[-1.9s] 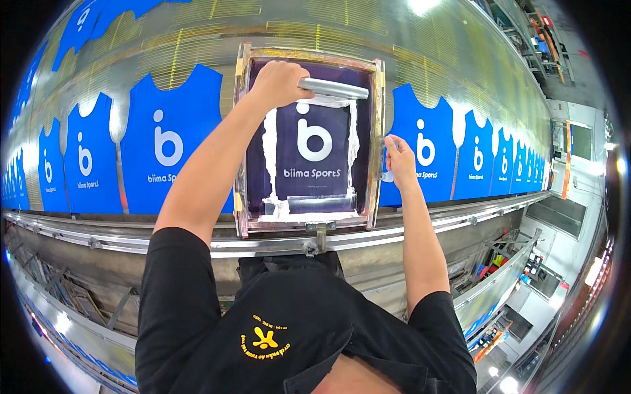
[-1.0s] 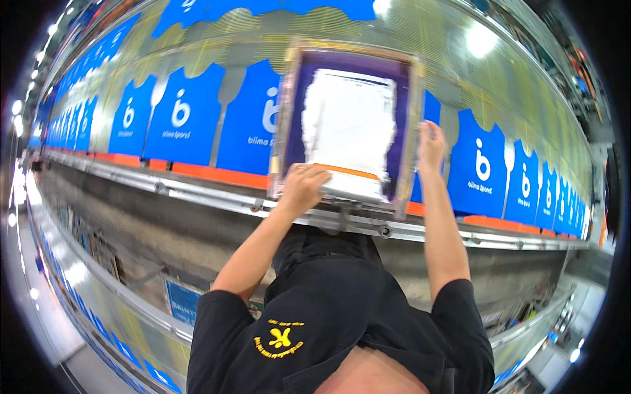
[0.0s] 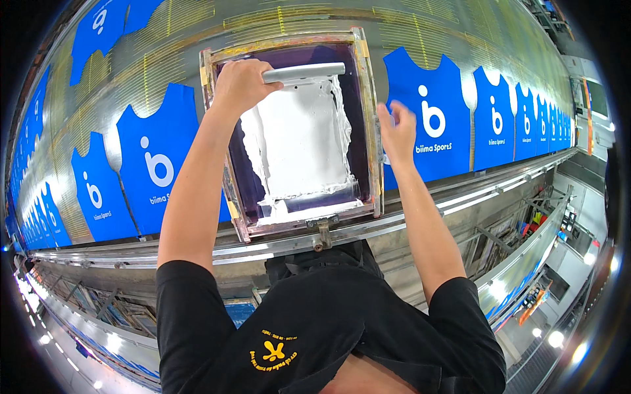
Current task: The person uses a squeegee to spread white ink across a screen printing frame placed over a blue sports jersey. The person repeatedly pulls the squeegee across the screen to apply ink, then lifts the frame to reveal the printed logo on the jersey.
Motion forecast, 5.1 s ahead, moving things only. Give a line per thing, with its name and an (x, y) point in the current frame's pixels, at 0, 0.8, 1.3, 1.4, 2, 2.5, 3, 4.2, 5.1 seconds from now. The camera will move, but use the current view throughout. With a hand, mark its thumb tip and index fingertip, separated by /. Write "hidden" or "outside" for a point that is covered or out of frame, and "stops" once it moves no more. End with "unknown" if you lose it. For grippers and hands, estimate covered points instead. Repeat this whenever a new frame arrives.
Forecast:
wooden screen printing frame: (294, 133) (294, 133) (294, 133) (294, 133) (294, 133) (294, 133) (294, 133) (299, 133) (174, 161)
metal squeegee with orange blade: (293, 75) (313, 205) (298, 108) (293, 74) (309, 192) (298, 111) (299, 187) (302, 142) (180, 226)
left hand: (282, 83)/(269, 75) (292, 221)/(294, 207) (290, 118)/(268, 112) (285, 86)/(265, 82) (297, 198)/(292, 191) (286, 121)/(275, 113) (294, 199)/(273, 192) (287, 163)/(284, 142) (170, 239)/(167, 229)
right hand: (377, 104)/(392, 98) (341, 216)/(335, 205) (325, 116)/(329, 102) (316, 80)/(323, 67) (334, 193)/(335, 183) (319, 116)/(323, 106) (313, 193)/(325, 180) (386, 102)/(386, 102) (234, 135)/(242, 131)

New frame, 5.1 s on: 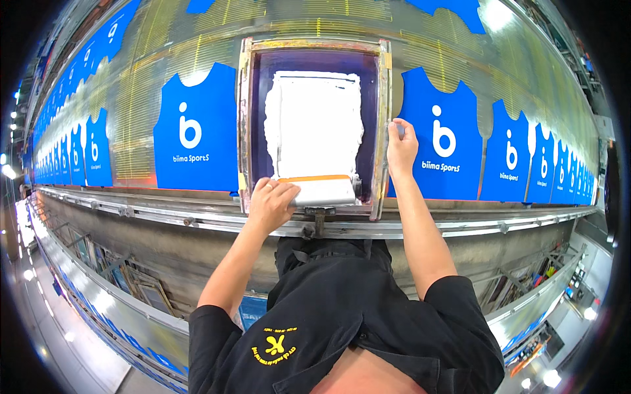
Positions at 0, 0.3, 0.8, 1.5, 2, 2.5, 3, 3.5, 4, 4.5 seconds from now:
metal squeegee with orange blade: (314, 191) (319, 107) (319, 72) (311, 215) (320, 76) (313, 180) (320, 115) (326, 174) (323, 137) (318, 89)
left hand: (290, 204)/(298, 190) (305, 114)/(299, 103) (311, 80)/(298, 73) (289, 227)/(297, 211) (313, 83)/(301, 75) (301, 183)/(296, 175) (307, 118)/(305, 108) (314, 183)/(305, 171) (307, 150)/(300, 134) (306, 95)/(306, 81)
right hand: (391, 124)/(393, 124) (390, 128)/(395, 126) (328, 82)/(340, 68) (333, 236)/(328, 219) (335, 82)/(343, 73) (336, 188)/(335, 175) (338, 123)/(342, 112) (334, 184)/(349, 173) (399, 123)/(404, 124) (399, 121)/(398, 125)

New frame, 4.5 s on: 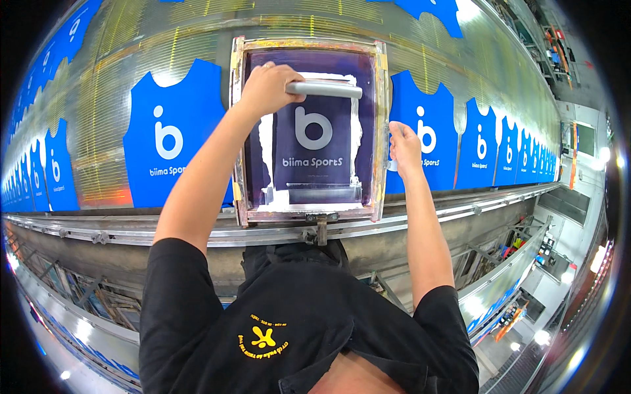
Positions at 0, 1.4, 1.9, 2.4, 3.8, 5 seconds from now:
wooden screen printing frame: (310, 130) (187, 134) (174, 139) stops
metal squeegee with orange blade: (314, 91) (177, 201) (165, 107) (176, 166) (171, 186) (174, 184)
left hand: (302, 97)/(300, 82) (157, 210)/(157, 198) (159, 116)/(155, 105) (166, 178)/(163, 167) (165, 188)/(156, 181) (165, 201)/(158, 185)
right hand: (391, 123)/(387, 126) (238, 125)/(251, 120) (167, 115)/(179, 97) (195, 178)/(190, 167) (190, 188)/(188, 179) (178, 191)/(197, 178)

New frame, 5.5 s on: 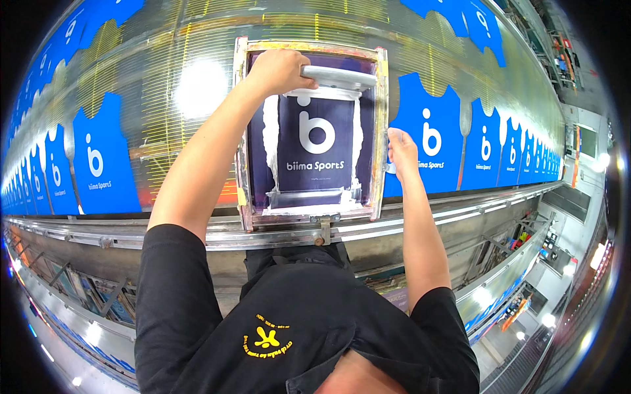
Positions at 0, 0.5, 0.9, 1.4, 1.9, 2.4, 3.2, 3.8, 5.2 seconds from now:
wooden screen printing frame: (312, 132) (316, 133) (305, 124) (135, 148) (104, 160) (103, 159) (87, 168) stops
metal squeegee with orange blade: (326, 80) (316, 142) (299, 207) (135, 211) (104, 213) (93, 121) (108, 208) (93, 151) (107, 211)
left hand: (313, 89)/(300, 74) (300, 161)/(300, 140) (276, 220)/(285, 206) (125, 221)/(127, 210) (95, 222)/(94, 212) (89, 129)/(88, 121) (104, 213)/(101, 202) (91, 162)/(87, 155) (104, 214)/(99, 206)
right hand: (391, 129)/(390, 130) (401, 119)/(397, 120) (404, 114)/(403, 110) (188, 122)/(196, 117) (142, 139)/(153, 130) (142, 144)/(156, 137) (120, 217)/(110, 206) (102, 158)/(101, 149) (119, 216)/(111, 209)

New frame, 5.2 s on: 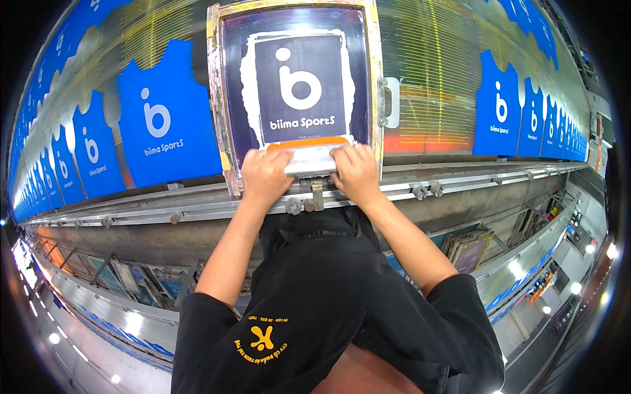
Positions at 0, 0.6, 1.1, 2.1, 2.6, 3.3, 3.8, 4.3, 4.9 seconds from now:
wooden screen printing frame: (298, 94) (298, 94) (302, 90) (221, 97) (169, 112) (166, 117) stops
metal squeegee with orange blade: (310, 158) (320, 138) (308, 34) (228, 170) (155, 149) (155, 74) (173, 183) (151, 88) (166, 177)
left hand: (290, 165)/(291, 152) (315, 157)/(298, 139) (293, 47)/(286, 31) (211, 187)/(210, 171) (145, 162)/(141, 150) (152, 84)/(145, 79) (170, 198)/(163, 186) (146, 102)/(139, 97) (163, 181)/(156, 173)
right hand: (334, 164)/(334, 152) (334, 138)/(349, 132) (393, 80)/(392, 83) (315, 66)/(319, 63) (224, 91)/(235, 87) (167, 78)/(171, 71) (190, 191)/(183, 186) (164, 92)/(169, 82) (185, 176)/(175, 171)

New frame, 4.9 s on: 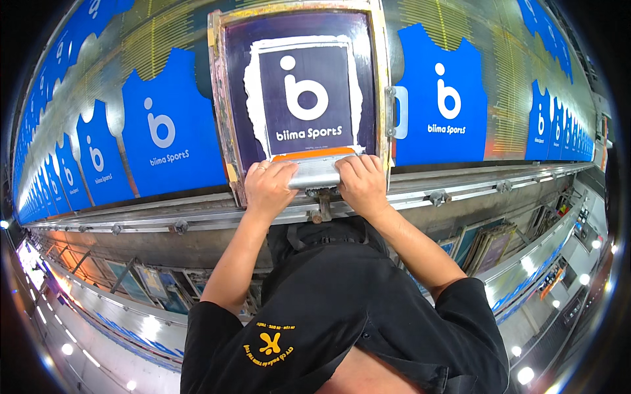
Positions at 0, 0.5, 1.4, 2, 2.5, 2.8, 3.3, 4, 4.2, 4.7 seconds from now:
wooden screen printing frame: (301, 100) (301, 100) (301, 100) (312, 98) (309, 93) (297, 99) (180, 116) (182, 125) stops
metal squeegee with orange blade: (314, 169) (307, 53) (306, 146) (307, 39) (315, 157) (301, 179) (179, 194) (170, 74) (166, 75) (186, 188)
left hand: (300, 175)/(295, 164) (297, 66)/(284, 60) (300, 168)/(280, 150) (295, 51)/(291, 37) (289, 173)/(298, 156) (274, 194)/(280, 174) (166, 205)/(165, 194) (160, 89)/(155, 81) (162, 89)/(156, 82) (178, 200)/(173, 187)
right hand: (344, 169)/(340, 162) (323, 59)/(337, 52) (320, 148)/(335, 137) (400, 93)/(399, 95) (403, 78)/(410, 68) (395, 73)/(399, 65) (239, 102)/(249, 93) (225, 93)/(250, 76) (177, 81)/(184, 64) (208, 201)/(196, 189)

